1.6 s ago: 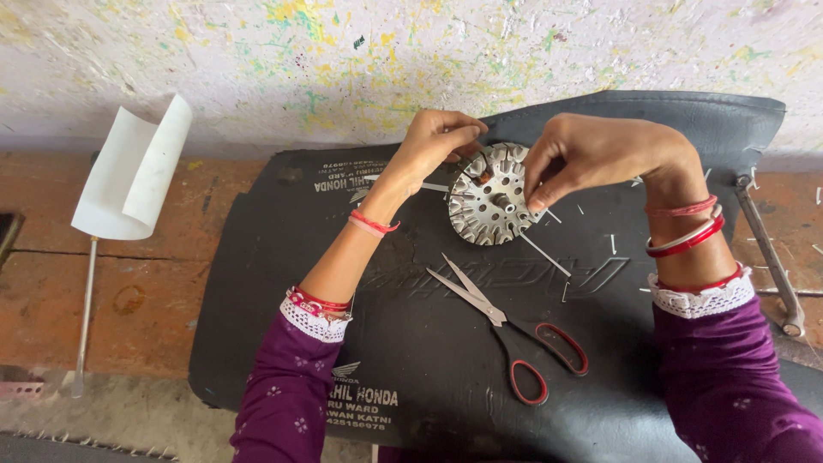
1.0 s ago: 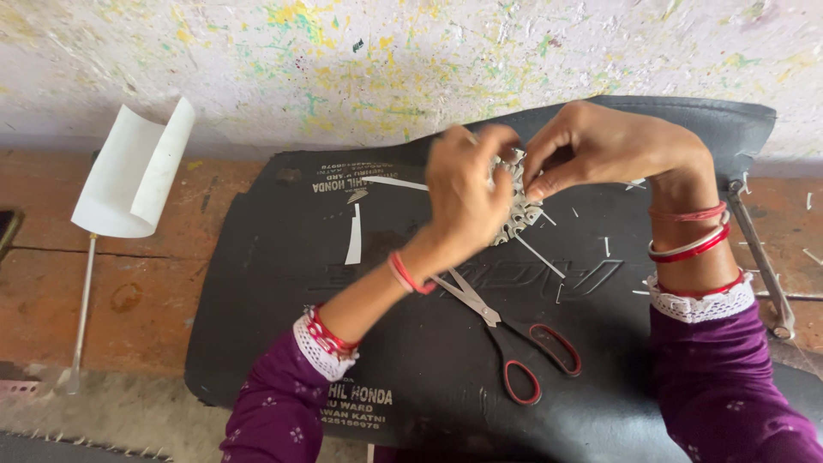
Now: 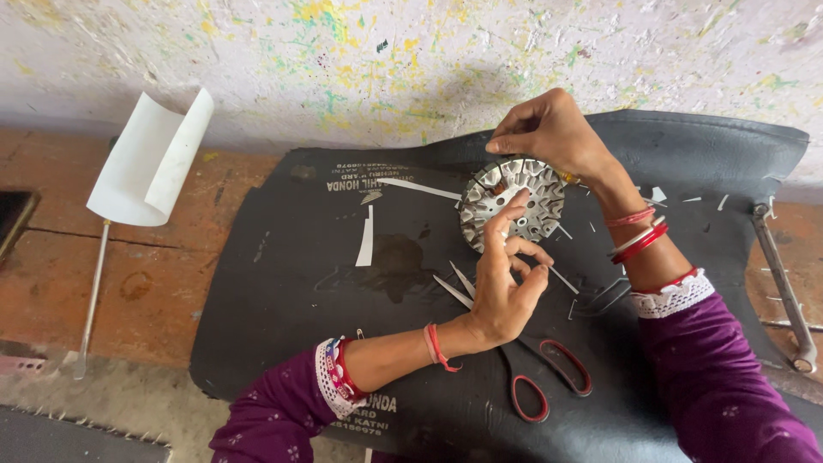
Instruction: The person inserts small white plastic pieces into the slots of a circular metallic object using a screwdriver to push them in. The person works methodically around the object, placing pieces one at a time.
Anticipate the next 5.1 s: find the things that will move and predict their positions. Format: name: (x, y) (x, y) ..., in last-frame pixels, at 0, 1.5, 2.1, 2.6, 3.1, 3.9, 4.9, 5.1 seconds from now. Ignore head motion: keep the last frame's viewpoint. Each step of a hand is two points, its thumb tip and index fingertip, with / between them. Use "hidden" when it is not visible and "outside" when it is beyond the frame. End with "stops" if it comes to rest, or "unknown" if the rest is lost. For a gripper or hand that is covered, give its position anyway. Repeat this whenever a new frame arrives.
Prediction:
left hand: (543, 269)/(523, 209) (541, 278)/(531, 196) (471, 160)/(452, 111) (457, 158)/(475, 128) (466, 167)/(481, 132) (476, 169)/(476, 152) (505, 239)/(487, 205) (504, 245)/(486, 209)
right hand: (492, 146)/(494, 140) (508, 156)/(510, 152) (497, 157)/(504, 146) (530, 133)/(539, 127) (539, 166)/(534, 155) (546, 225)/(537, 214) (505, 148)/(503, 139) (492, 151)/(491, 140)

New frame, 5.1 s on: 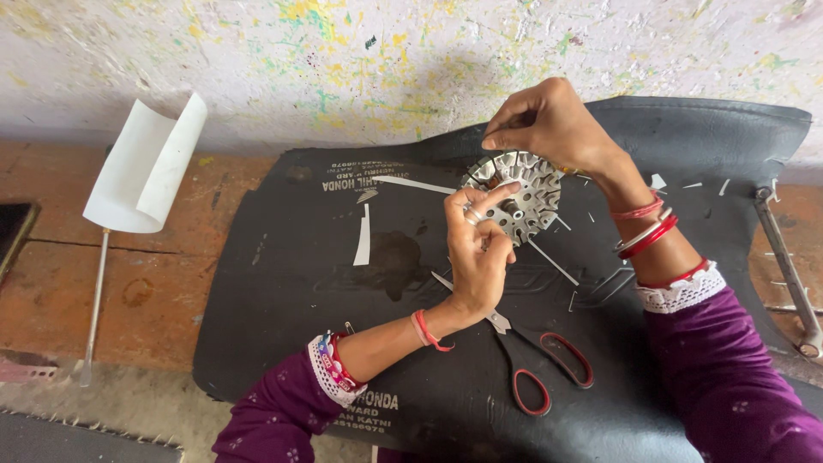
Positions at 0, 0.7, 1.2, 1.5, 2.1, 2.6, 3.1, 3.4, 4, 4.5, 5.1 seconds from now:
left hand: (504, 238)/(485, 202) (509, 243)/(482, 182) (490, 238)/(477, 183) (484, 239)/(478, 188) (488, 189)/(465, 136) (461, 160)/(477, 133) (445, 154)/(464, 139) (475, 185)/(467, 152) (515, 233)/(520, 204) (510, 244)/(519, 235) (514, 245)/(526, 235)
right hand: (488, 143)/(487, 132) (499, 154)/(497, 149) (504, 154)/(502, 150) (501, 164)/(501, 160) (499, 164)/(499, 161) (527, 138)/(531, 126) (537, 182)/(534, 172) (542, 221)/(536, 209) (668, 135)/(666, 129) (486, 120)/(487, 114) (482, 140)/(483, 134)

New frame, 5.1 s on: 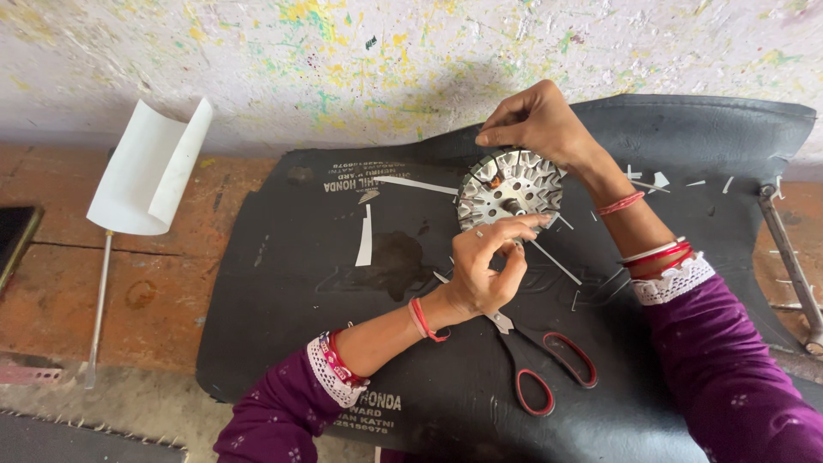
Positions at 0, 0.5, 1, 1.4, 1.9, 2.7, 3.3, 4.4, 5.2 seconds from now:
left hand: (516, 244)/(528, 235) (512, 241)/(511, 190) (517, 245)/(523, 198) (479, 182)/(449, 122) (470, 167)/(490, 143) (459, 163)/(489, 136) (449, 154)/(479, 126) (517, 234)/(514, 198) (509, 243)/(497, 203)
right hand: (483, 140)/(484, 133) (507, 140)/(510, 131) (512, 137)/(517, 129) (509, 133)/(512, 126) (551, 85)/(551, 81) (570, 73)/(583, 67) (554, 186)/(552, 175) (558, 200)/(552, 194) (487, 144)/(489, 137)

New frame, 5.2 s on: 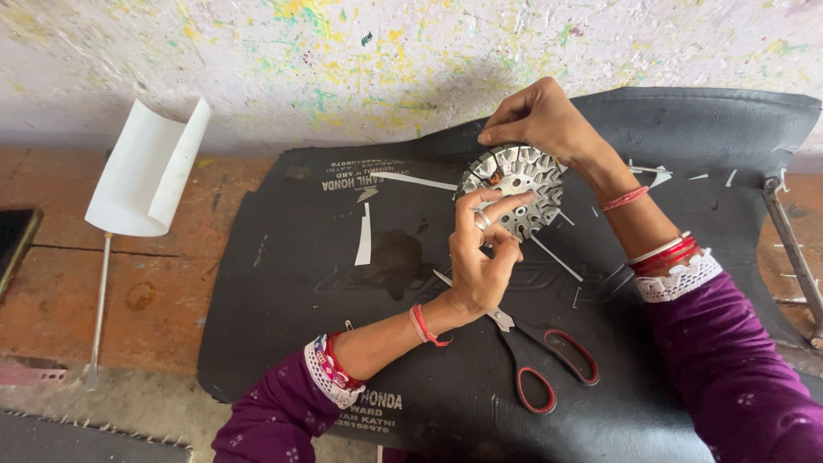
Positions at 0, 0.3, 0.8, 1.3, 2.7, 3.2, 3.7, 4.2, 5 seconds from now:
left hand: (510, 239)/(497, 199) (506, 234)/(484, 169) (510, 256)/(483, 186) (449, 153)/(484, 136) (517, 152)/(520, 141) (495, 250)/(517, 187) (502, 259)/(522, 183) (508, 245)/(535, 170) (474, 226)/(506, 196)
right hand: (486, 139)/(488, 133) (507, 141)/(508, 133) (511, 138)/(512, 129) (506, 137)/(516, 126) (568, 231)/(553, 220) (509, 120)/(509, 110) (486, 143)/(485, 135) (501, 133)/(499, 127) (499, 146)/(500, 142)

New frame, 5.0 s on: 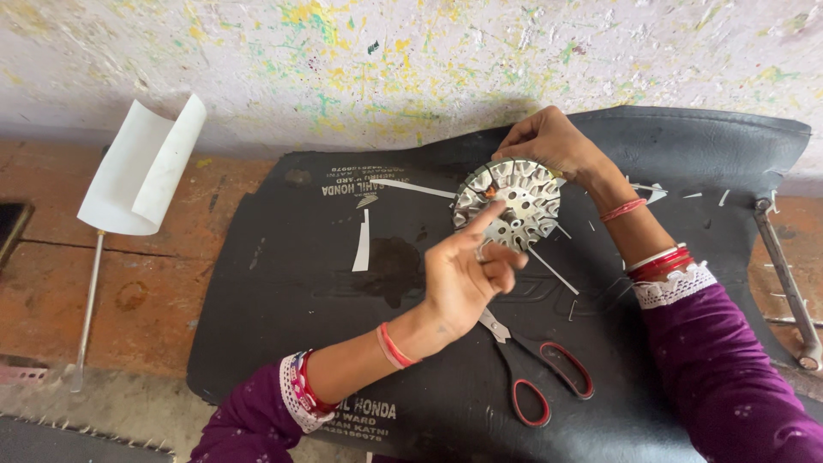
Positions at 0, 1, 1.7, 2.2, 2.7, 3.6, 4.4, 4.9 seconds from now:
left hand: (472, 237)/(504, 208) (512, 163)/(504, 157) (511, 153)/(517, 147) (517, 155)/(527, 142) (498, 121)/(508, 136) (485, 208)/(496, 176) (506, 232)/(506, 183) (481, 214)/(459, 147)
right hand: (498, 158)/(499, 153) (524, 136)/(532, 124) (535, 166)/(532, 155) (537, 212)/(531, 197) (551, 217)/(550, 203) (512, 133)/(506, 124) (488, 141)/(484, 135) (487, 149)/(483, 143)

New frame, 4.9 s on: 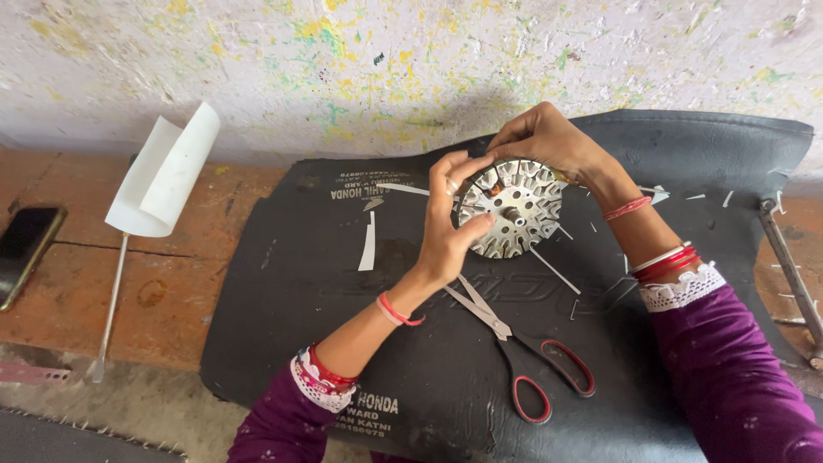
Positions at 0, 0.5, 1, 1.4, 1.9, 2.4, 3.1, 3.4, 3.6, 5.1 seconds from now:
left hand: (489, 220)/(467, 155) (482, 202)/(482, 145) (497, 204)/(489, 140) (497, 203)/(488, 141) (498, 117)/(512, 150) (489, 144)/(498, 143) (508, 163)/(519, 162) (512, 169)/(514, 184) (518, 147)/(483, 175) (527, 189)/(504, 91)
right hand: (495, 157)/(491, 153) (498, 145)/(496, 143) (530, 124)/(530, 116) (527, 147)/(525, 136) (532, 154)/(529, 141) (540, 201)/(542, 189) (542, 215)/(538, 201) (545, 221)/(539, 208) (558, 222)/(552, 208) (524, 146)/(520, 138)

